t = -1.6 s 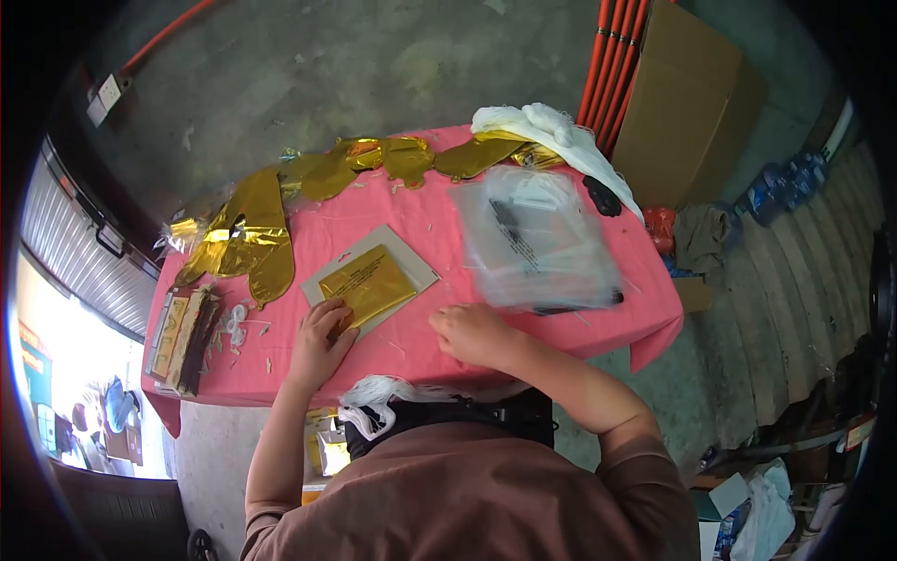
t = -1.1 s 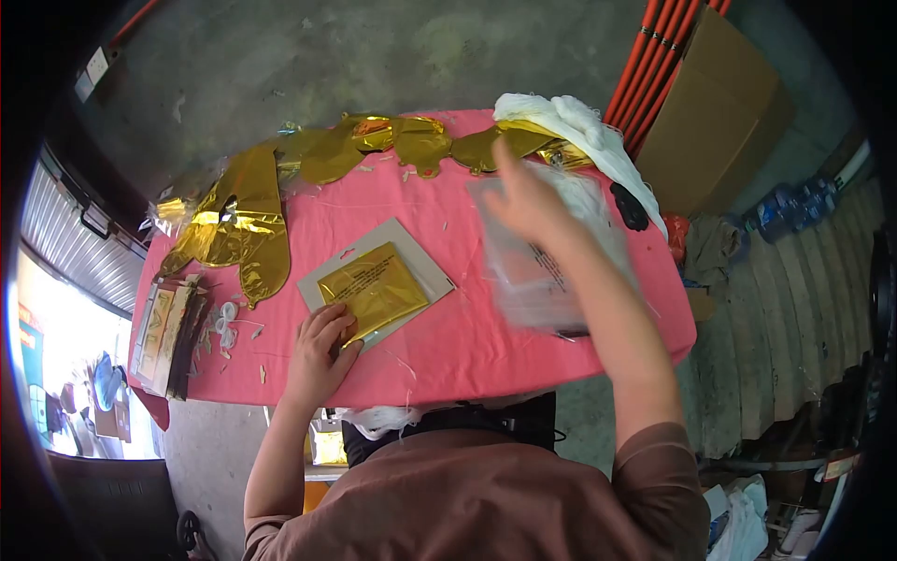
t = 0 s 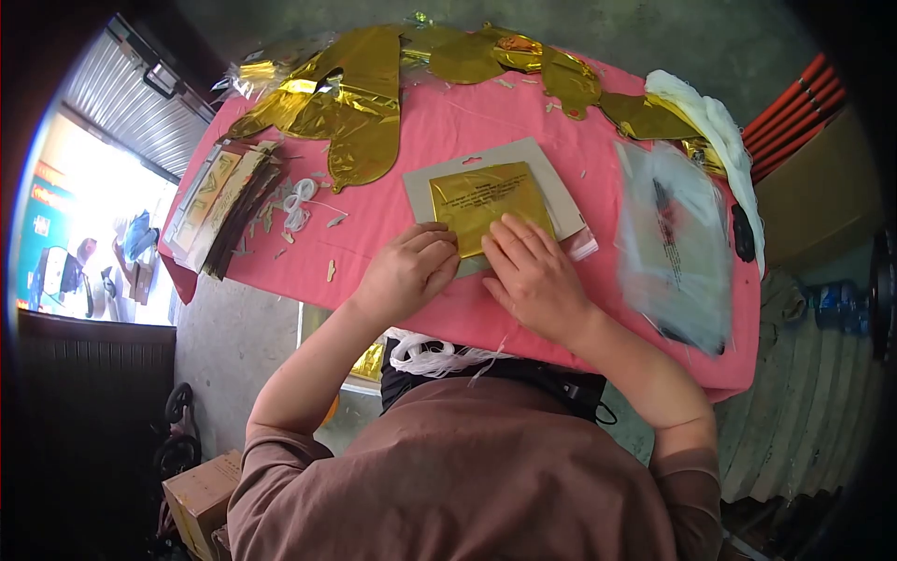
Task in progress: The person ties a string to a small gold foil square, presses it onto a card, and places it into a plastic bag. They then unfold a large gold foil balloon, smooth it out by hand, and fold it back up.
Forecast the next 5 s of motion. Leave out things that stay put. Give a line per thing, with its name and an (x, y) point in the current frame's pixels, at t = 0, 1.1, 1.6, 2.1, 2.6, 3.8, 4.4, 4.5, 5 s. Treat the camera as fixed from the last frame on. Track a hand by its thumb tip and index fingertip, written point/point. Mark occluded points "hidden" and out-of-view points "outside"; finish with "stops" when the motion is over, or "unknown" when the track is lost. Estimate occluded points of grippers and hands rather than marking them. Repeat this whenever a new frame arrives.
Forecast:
clear packet with card and folded gold foil: (491, 208) (504, 213) (498, 214) (495, 211) (496, 216) (500, 231) (481, 255) (481, 255) (471, 250)
left hand: (454, 262)/(451, 252) (505, 368)/(526, 349) (528, 365)/(558, 352) (479, 285)/(490, 252) (464, 283)/(487, 254) (448, 298)/(484, 270) (435, 329)/(434, 319) (434, 321)/(432, 314) (420, 303)/(414, 287)
right hand: (492, 283)/(490, 242) (518, 308)/(505, 232) (604, 266)/(591, 251) (596, 263)/(587, 248) (533, 293)/(535, 275) (660, 367)/(673, 362) (570, 342)/(570, 316) (570, 326)/(573, 315) (551, 282)/(571, 291)

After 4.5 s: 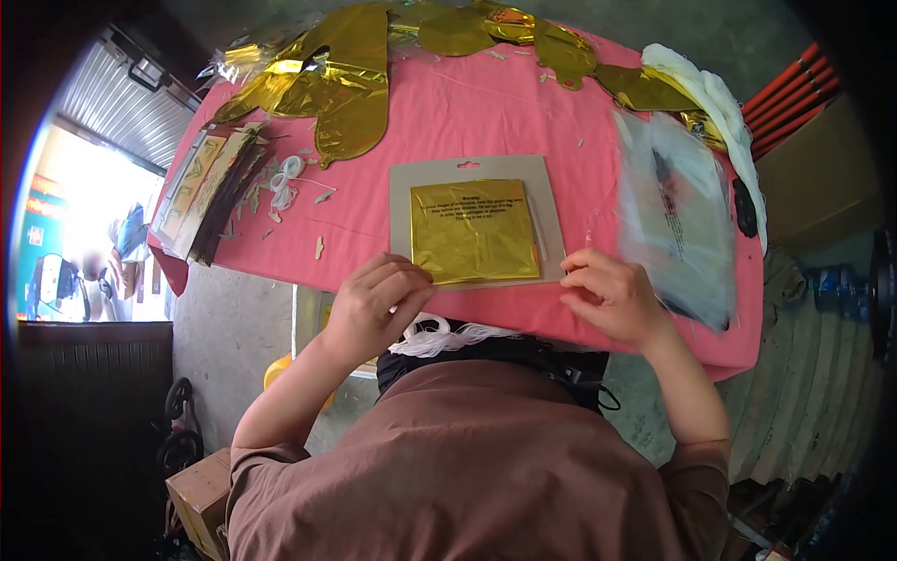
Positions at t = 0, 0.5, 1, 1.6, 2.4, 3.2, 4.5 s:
clear packet with card and folded gold foil: (475, 224) (465, 220) (465, 216) (428, 247) (320, 229) (329, 308) hidden
left hand: (427, 295)/(425, 288) (412, 277)/(405, 260) (346, 297)/(344, 289) (387, 319)/(402, 319) (255, 279)/(273, 256) (312, 321)/(322, 324) (341, 149)/(334, 141)
right hand: (571, 298)/(574, 286) (551, 253)/(572, 262) (576, 238)/(583, 235) (502, 329)/(478, 287) (475, 268)/(460, 259) (493, 236)/(482, 236) (447, 211)/(438, 189)

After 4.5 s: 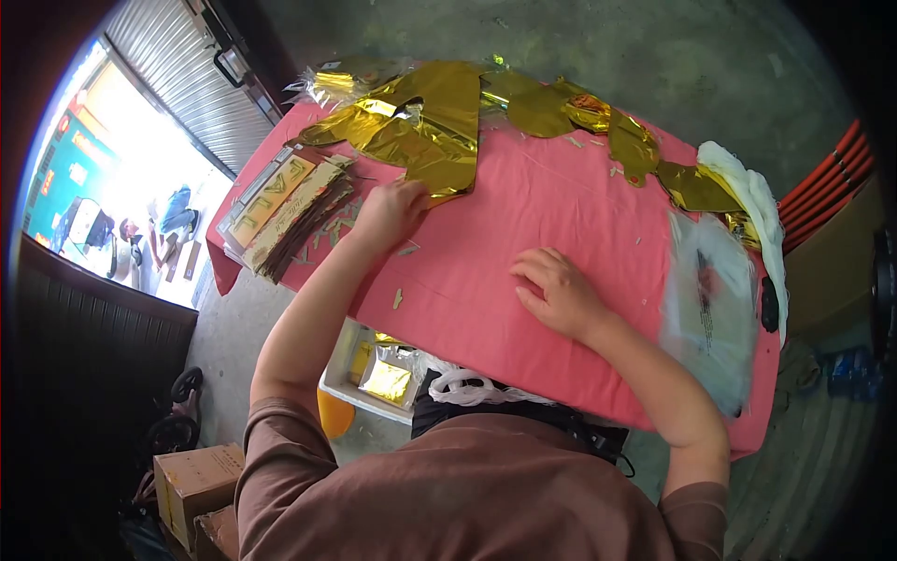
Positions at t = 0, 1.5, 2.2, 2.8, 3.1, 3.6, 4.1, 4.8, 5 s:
gold foil letter A balloon: (421, 129) outside (484, 271) (544, 250) (563, 237) (549, 228) (477, 234) stops
gold foil letter F balloon: (575, 112) (575, 112) (575, 112) (575, 112) (574, 111) (583, 97) (540, 225) (532, 255) (556, 249)
left hand: (431, 209)/(425, 199) outside (621, 377)/(625, 364) (527, 193)/(525, 176) (532, 134)/(536, 127) (548, 80)/(533, 74) (512, 354)/(530, 343) (551, 405)/(559, 349) (555, 387)/(552, 345)
right hand: (522, 290)/(517, 269) (457, 221)/(456, 192) (604, 200)/(593, 190) (568, 219)/(559, 197) (551, 231)/(547, 210) (552, 234)/(547, 211) (599, 202)/(591, 202) (560, 207)/(569, 205) (605, 190)/(598, 186)

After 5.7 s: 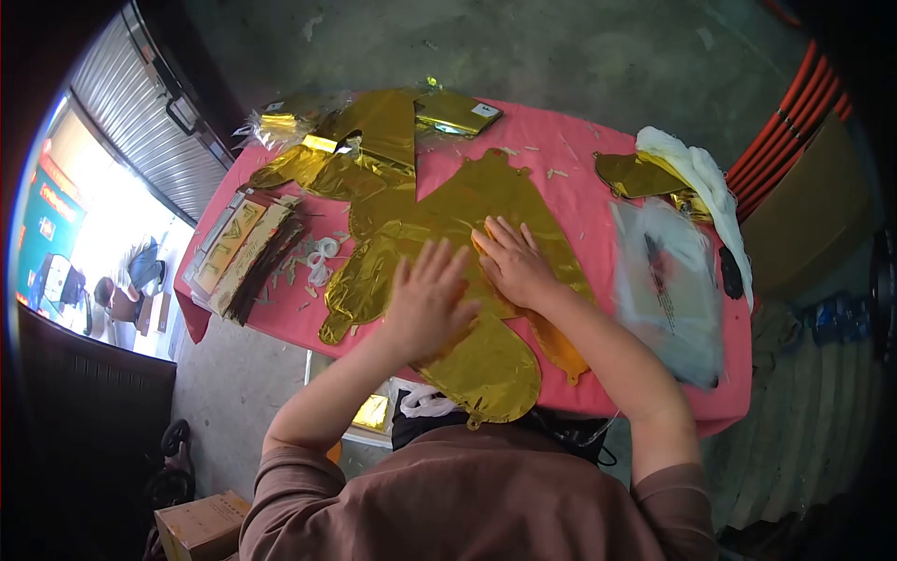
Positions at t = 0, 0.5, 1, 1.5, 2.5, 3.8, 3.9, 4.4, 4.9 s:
gold foil letter F balloon: (484, 280) (490, 283) (488, 284) (486, 284) (498, 287) (534, 282) stops
left hand: (474, 304)/(462, 252) (457, 297)/(436, 252) unknown
right hand: (484, 257)/(479, 230) (524, 230)/(530, 210) (526, 238)/(530, 212) (525, 240)/(531, 214) (480, 280)/(472, 248) (614, 188)/(613, 188) (613, 186)/(613, 186) (615, 173)/(626, 180) (627, 173)/(634, 178)

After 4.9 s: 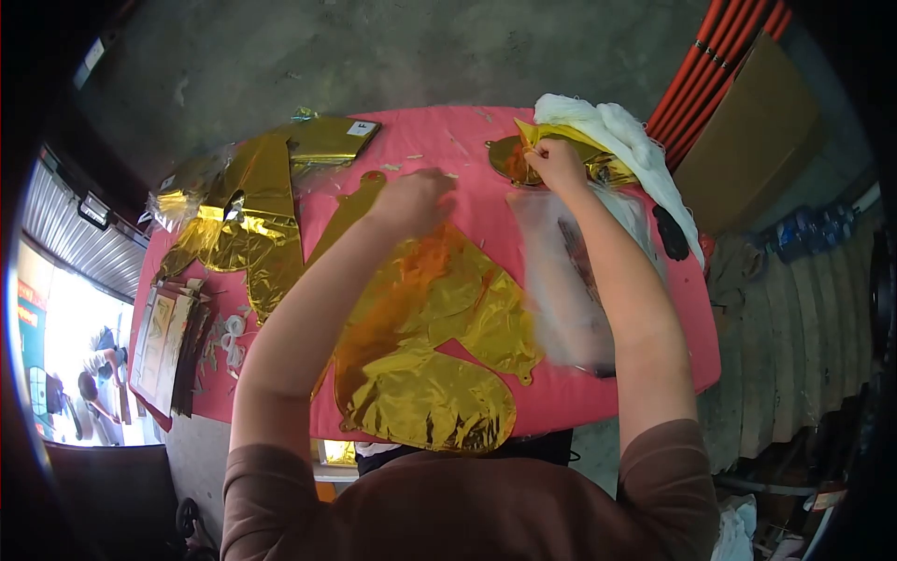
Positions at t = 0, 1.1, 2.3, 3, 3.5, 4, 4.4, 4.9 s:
gold foil letter L balloon: (561, 151) (560, 147) (554, 144) (552, 148) (555, 149) (579, 144) (573, 143) (567, 138)
bundle of white string: (619, 137) (619, 137) (619, 137) (619, 137) (633, 123) (773, 137) (798, 177) (753, 145)
left hand: (449, 206)/(449, 190) (514, 164)/(507, 162) (518, 149)/(519, 145) (512, 159)/(510, 161) (510, 186)/(509, 177) (530, 191)/(514, 172) (522, 172)/(519, 173) (533, 171)/(529, 166)
right hand: (525, 156)/(535, 158) (530, 160)/(538, 163) (528, 158)/(536, 157) (594, 142)/(597, 137) (667, 114)/(670, 116) unknown

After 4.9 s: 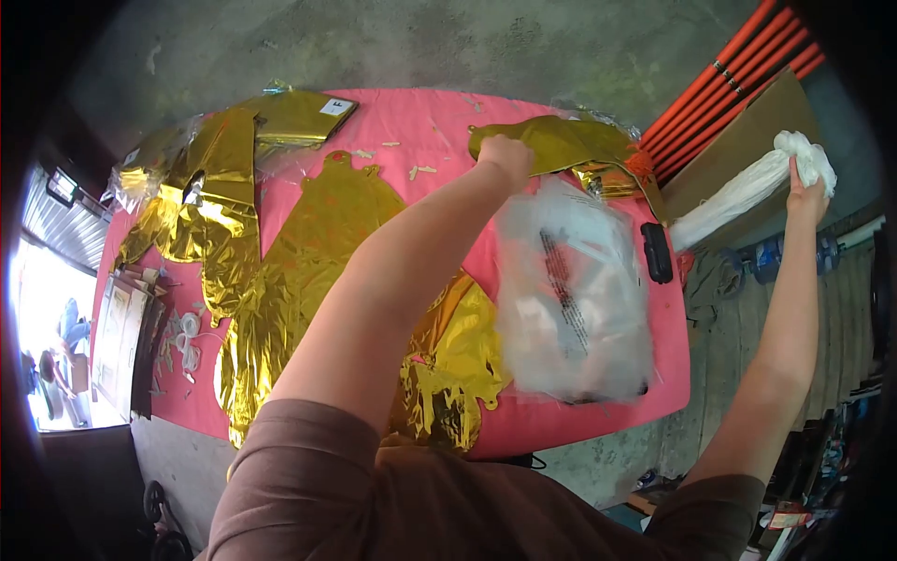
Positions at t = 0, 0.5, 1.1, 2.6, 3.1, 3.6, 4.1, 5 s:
gold foil letter L balloon: (563, 143) (611, 150) (575, 165) (543, 172) (545, 168) (550, 164) (682, 120) (356, 282)
bundle of white string: (757, 180) (730, 129) (567, 114) stops
left hand: (520, 173)/(516, 167) (535, 155)/(544, 144) (516, 204)/(522, 192) (483, 190)/(480, 178) (481, 179)/(476, 178) (510, 153)/(511, 138) (508, 205)/(508, 175) (317, 313)/(317, 276)
right hand: (816, 166)/(816, 154) (786, 113)/(789, 108) (585, 119)/(585, 107) (529, 159)/(532, 154) (515, 172)/(518, 175) (527, 158)/(531, 149) (762, 91)/(759, 90) (455, 267)/(402, 233)

